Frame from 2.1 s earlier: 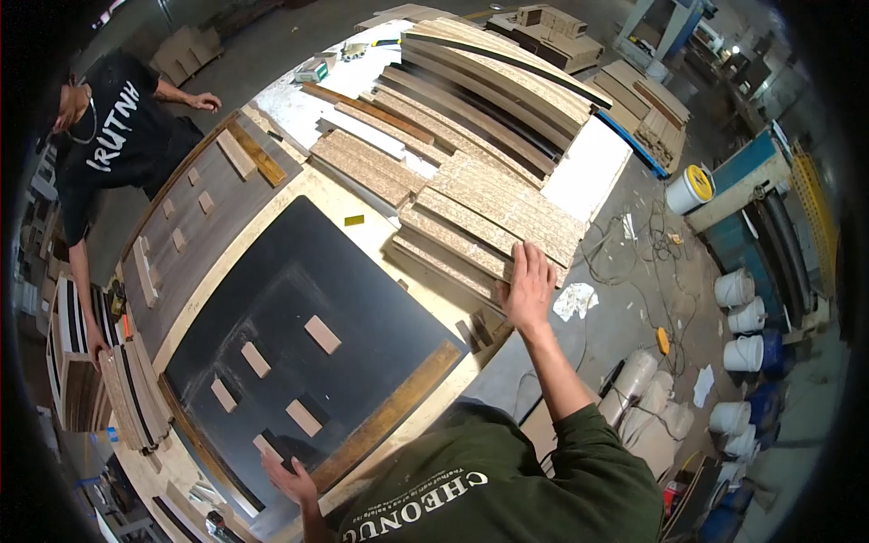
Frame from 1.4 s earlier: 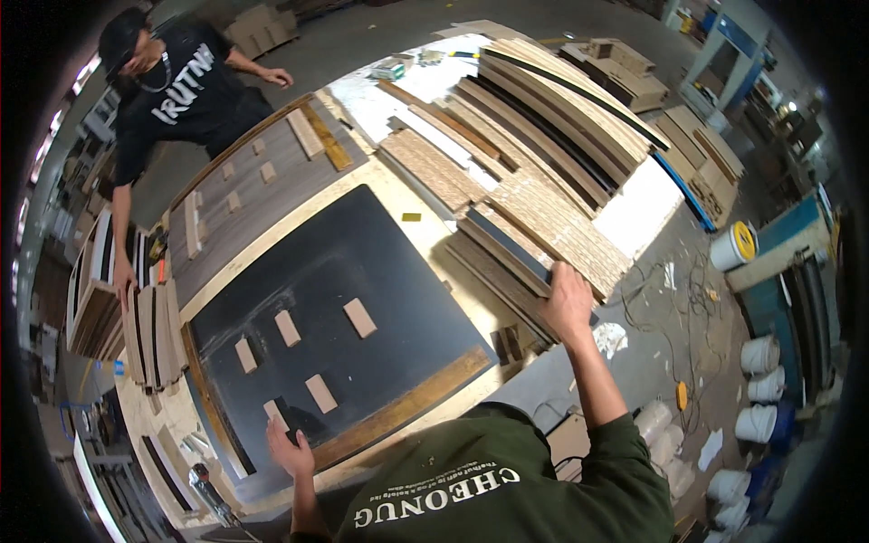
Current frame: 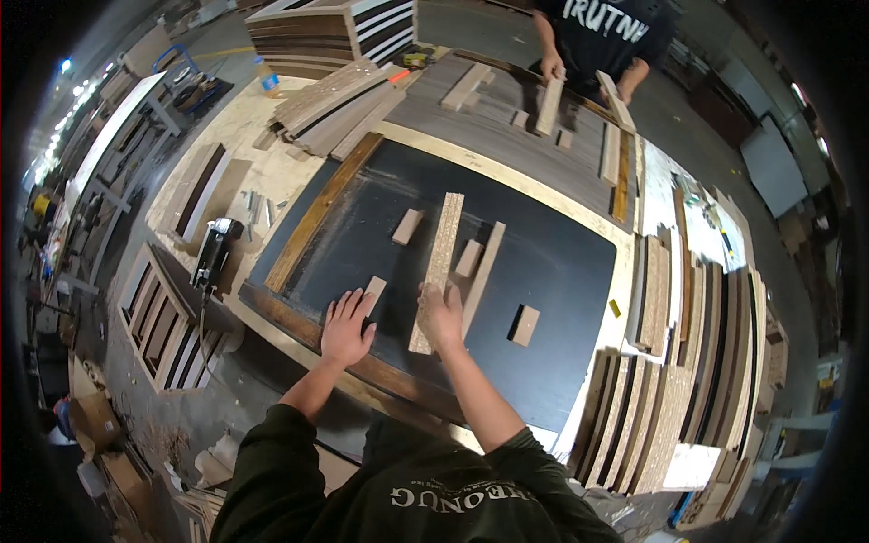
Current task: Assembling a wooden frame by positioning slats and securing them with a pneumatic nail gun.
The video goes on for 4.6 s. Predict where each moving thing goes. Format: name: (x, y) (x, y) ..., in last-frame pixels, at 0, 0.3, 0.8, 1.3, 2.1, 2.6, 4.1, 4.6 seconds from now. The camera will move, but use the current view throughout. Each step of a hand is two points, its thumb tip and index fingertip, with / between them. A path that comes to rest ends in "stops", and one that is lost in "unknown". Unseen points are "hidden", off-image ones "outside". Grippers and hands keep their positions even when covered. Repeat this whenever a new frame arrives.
short particleboard slat: (437, 271) (418, 271) (405, 268) stops
white-edged wide slat: hidden hidden (162, 199) (162, 199) (163, 198) (162, 193) (324, 239) (317, 227)
wide particleboard slat: hidden hidden hidden hidden hidden hidden (556, 332) (537, 335)
left hand: (370, 327)/(369, 295) (374, 325)/(370, 295) (222, 263)/(205, 252) (187, 240)/(170, 233) (172, 232)/(160, 205) (167, 231)/(163, 224) (309, 291)/(308, 261) (288, 270)/(281, 250)
right hand: (431, 285)/(431, 283) (418, 283)/(439, 268) (420, 291)/(449, 273) (486, 348)/(506, 331) (514, 357)/(526, 343) (502, 368)/(517, 349) (534, 350)/(569, 343) (495, 370)/(532, 349)

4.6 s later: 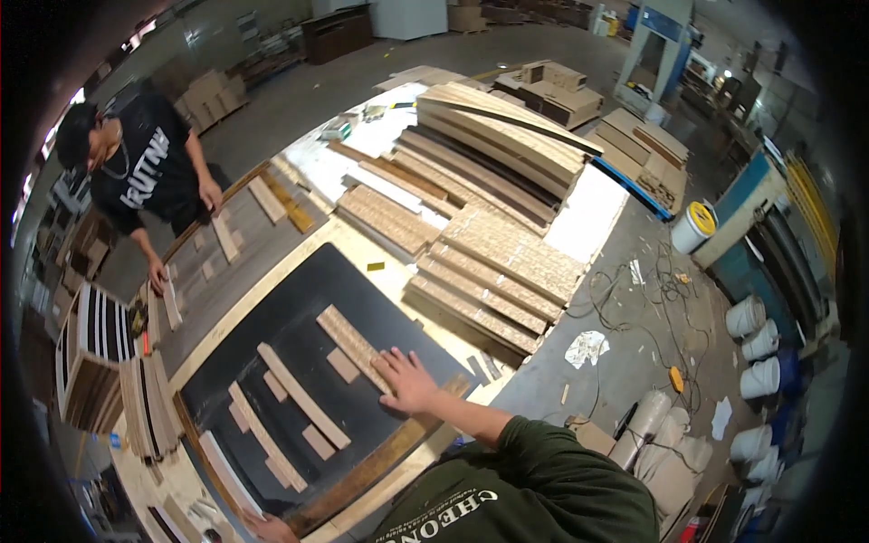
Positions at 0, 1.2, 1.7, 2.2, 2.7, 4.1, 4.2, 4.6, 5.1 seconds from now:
long particleboard rail: hidden hidden hidden (473, 153) (469, 146) (248, 340) (261, 339) (257, 321) (257, 321)
long particleboard rail: hidden (513, 112) (494, 130) (485, 123) (489, 129) (436, 297) (439, 304) (335, 438) (340, 494)
left hand: (261, 512)/(243, 509) (405, 435)/(379, 429) (409, 433)/(384, 429) (411, 431)/(386, 427) (417, 428)/(390, 425) (223, 378)/(218, 362) (225, 375)/(221, 358) (199, 469)/(213, 438) (284, 535)/(276, 535)
right hand: (384, 398)/(377, 359) (570, 152)/(576, 144) (541, 171)/(542, 165) (545, 174)/(545, 160) (551, 177)/(550, 171) (511, 429)/(514, 422) (508, 449)/(518, 432) (463, 450)/(451, 427) (424, 436)/(404, 421)

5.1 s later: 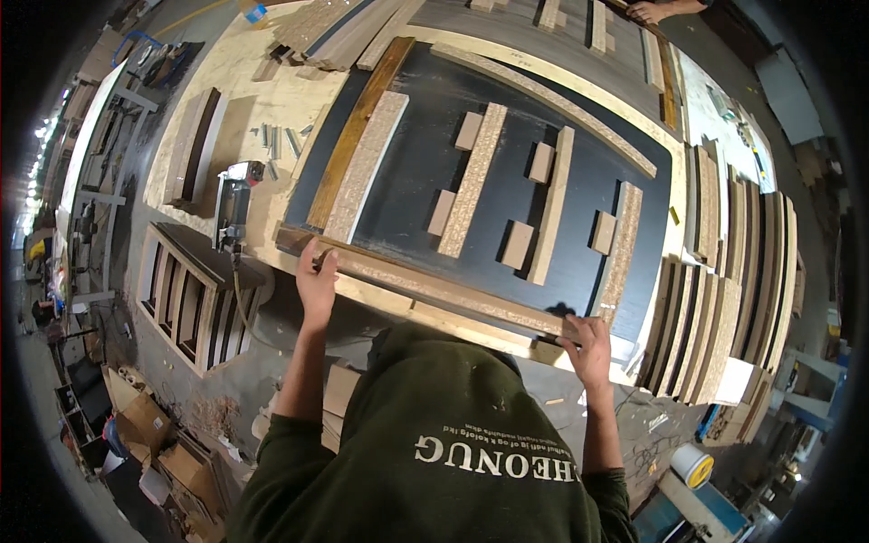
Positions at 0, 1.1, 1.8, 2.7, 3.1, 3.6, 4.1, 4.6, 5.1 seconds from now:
white-edged wide slat: (367, 166) (367, 166) (367, 166) (367, 166) (367, 166) (369, 144) (366, 151) (361, 148) (370, 147)
long particleboard rail: (451, 292) (456, 256) (469, 269) (467, 275) (481, 279) (498, 286) (497, 296) (481, 297) (467, 298)
gray pneumatic nail gun: (235, 204) (235, 204) (235, 204) (235, 204) (235, 204) (235, 204) (235, 204) (211, 211) (288, 237)
left hand: (334, 251)/(319, 239) (324, 219)/(325, 209) (398, 252)/(394, 234) (320, 188)/(306, 164) (308, 214)/(306, 201) (394, 181)/(404, 148) (256, 202)/(229, 183) (210, 224)/(215, 208) (279, 255)/(288, 221)
right hand: (562, 342)/(572, 318) (568, 317)/(576, 300) (554, 307)/(567, 300) (543, 292)/(557, 282) (383, 261)/(389, 232) (385, 258)/(380, 225) (380, 257)/(371, 219) (371, 258)/(363, 209) (367, 259)/(362, 211)

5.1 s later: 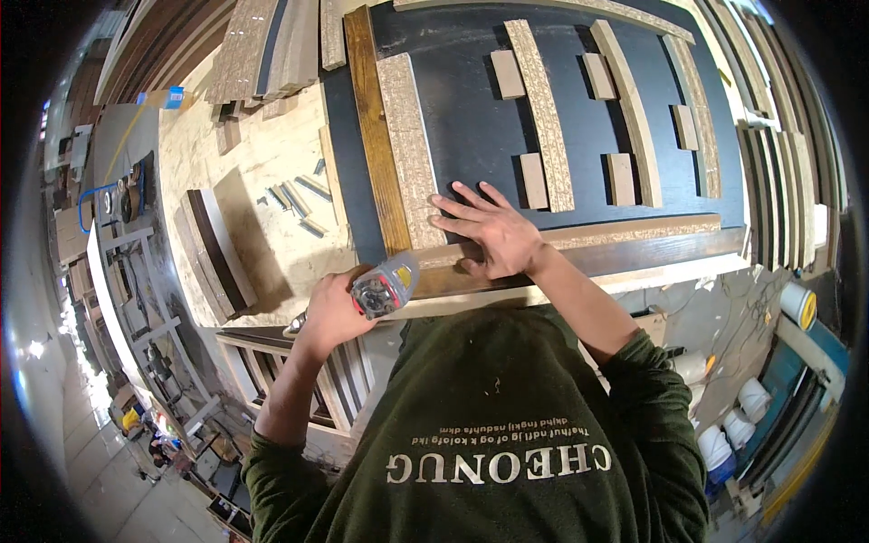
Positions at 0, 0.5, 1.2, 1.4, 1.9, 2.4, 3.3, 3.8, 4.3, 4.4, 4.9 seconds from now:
long particleboard rail: (570, 238) (572, 237) (574, 236) (573, 236) (587, 231) stops
gray pneumatic nail gun: (377, 291) (384, 281) (390, 280) (390, 279) (395, 281) (385, 314) (506, 263) (504, 258) (510, 257) (509, 255) (522, 259)
left hand: (380, 313)/(365, 271) (381, 303)/(369, 260) (382, 304)/(373, 258) (384, 301)/(377, 258) (386, 308)/(376, 265) (385, 339)/(357, 299) (509, 287)/(495, 248) (506, 284)/(491, 245) (510, 283)/(492, 245) (507, 280)/(490, 240) (515, 280)/(503, 238)

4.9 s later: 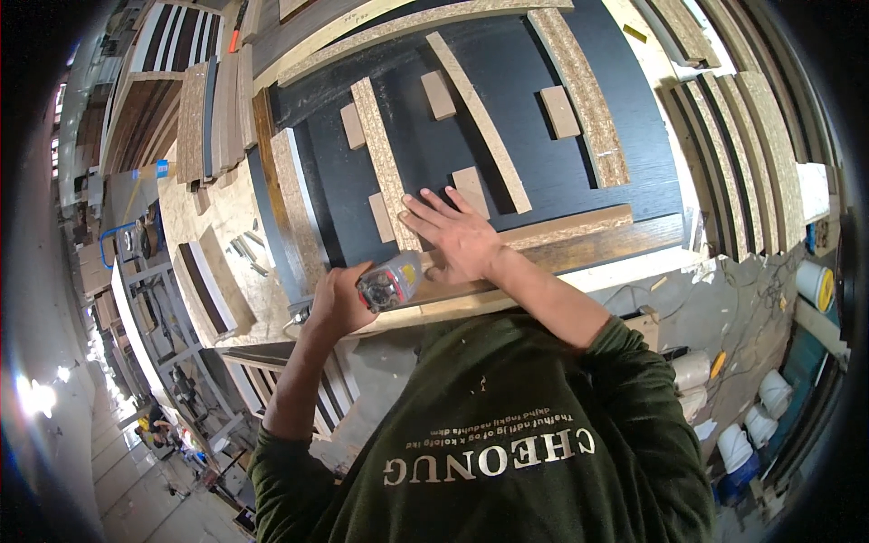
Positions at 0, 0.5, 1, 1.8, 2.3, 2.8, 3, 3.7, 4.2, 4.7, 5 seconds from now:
short particleboard slat: (482, 121) (482, 134) (475, 138) (470, 138) (465, 138) (462, 136) (465, 136) (472, 129) stops
wide particleboard slat: (582, 95) (582, 95) (582, 95) (582, 95) (582, 95) (582, 95) (582, 95) (575, 114) stops
gray pneumatic nail gun: (387, 285) (376, 316) (385, 320) (456, 268) (454, 271) (462, 269) (472, 263) (463, 292) (470, 283) (488, 277) (559, 237)
left hand: (382, 304)/(371, 268) (374, 341)/(351, 301) (392, 341)/(369, 305) (454, 289)/(441, 254) (453, 299)/(440, 257) (459, 294)/(445, 252) (466, 286)/(453, 246) (463, 315)/(444, 281) (474, 310)/(458, 272) (493, 309)/(480, 257) (566, 267)/(548, 226)
right hand: (434, 270)/(408, 213) (495, 177)/(512, 149) (488, 196)/(502, 140) (525, 250)/(493, 183) (522, 249)/(492, 184) (523, 248)/(491, 185) (523, 249)/(492, 185) (562, 142)/(563, 98) (565, 140)/(564, 95) (572, 138)/(563, 105) (572, 137)/(564, 109)

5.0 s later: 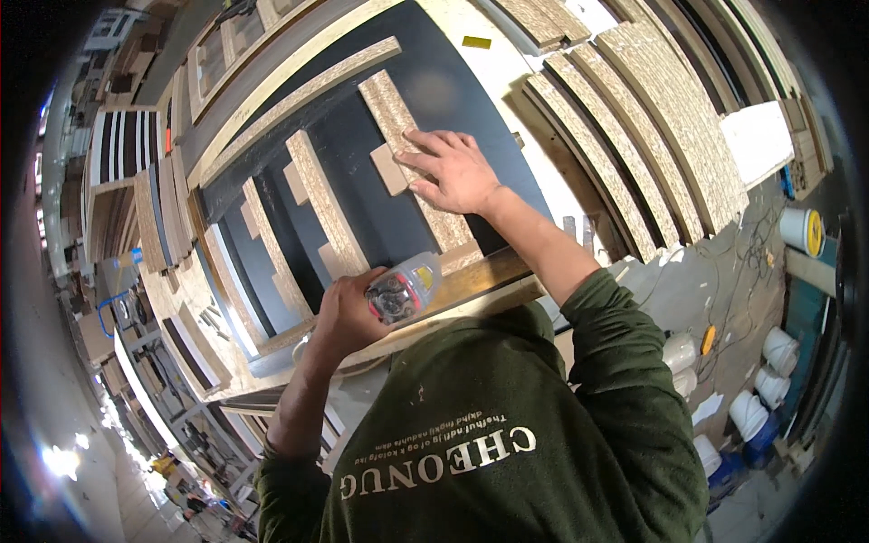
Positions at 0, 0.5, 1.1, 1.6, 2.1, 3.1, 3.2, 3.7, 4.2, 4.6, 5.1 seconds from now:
long particleboard rail: (289, 103) (289, 103) (289, 103) (289, 103) (289, 103) (289, 103) (289, 103) (291, 122) (279, 152) (273, 157) (272, 157)
gray pneumatic nail gun: (399, 292) (409, 278) (407, 283) (416, 278) (418, 280) (337, 369) (323, 375) (281, 409) (266, 389) stops
left hand: (407, 319)/(391, 284) (408, 299)/(407, 269) (409, 306)/(401, 276) (419, 298)/(414, 269) (421, 300)/(416, 270) (351, 385)/(337, 371) (336, 388)/(323, 374) (288, 415)/(289, 413) (273, 392)/(270, 386) (269, 384)/(267, 378) (276, 387)/(272, 378)
right hand: (418, 183)/(405, 157) (413, 186)/(402, 161) (414, 186)/(402, 161) (413, 186)/(400, 161) (414, 185)/(401, 160) (396, 157)/(387, 135) (348, 153)/(337, 131) (269, 143)/(264, 127) (249, 195)/(245, 180) (238, 215)/(226, 200) (235, 216)/(226, 200)

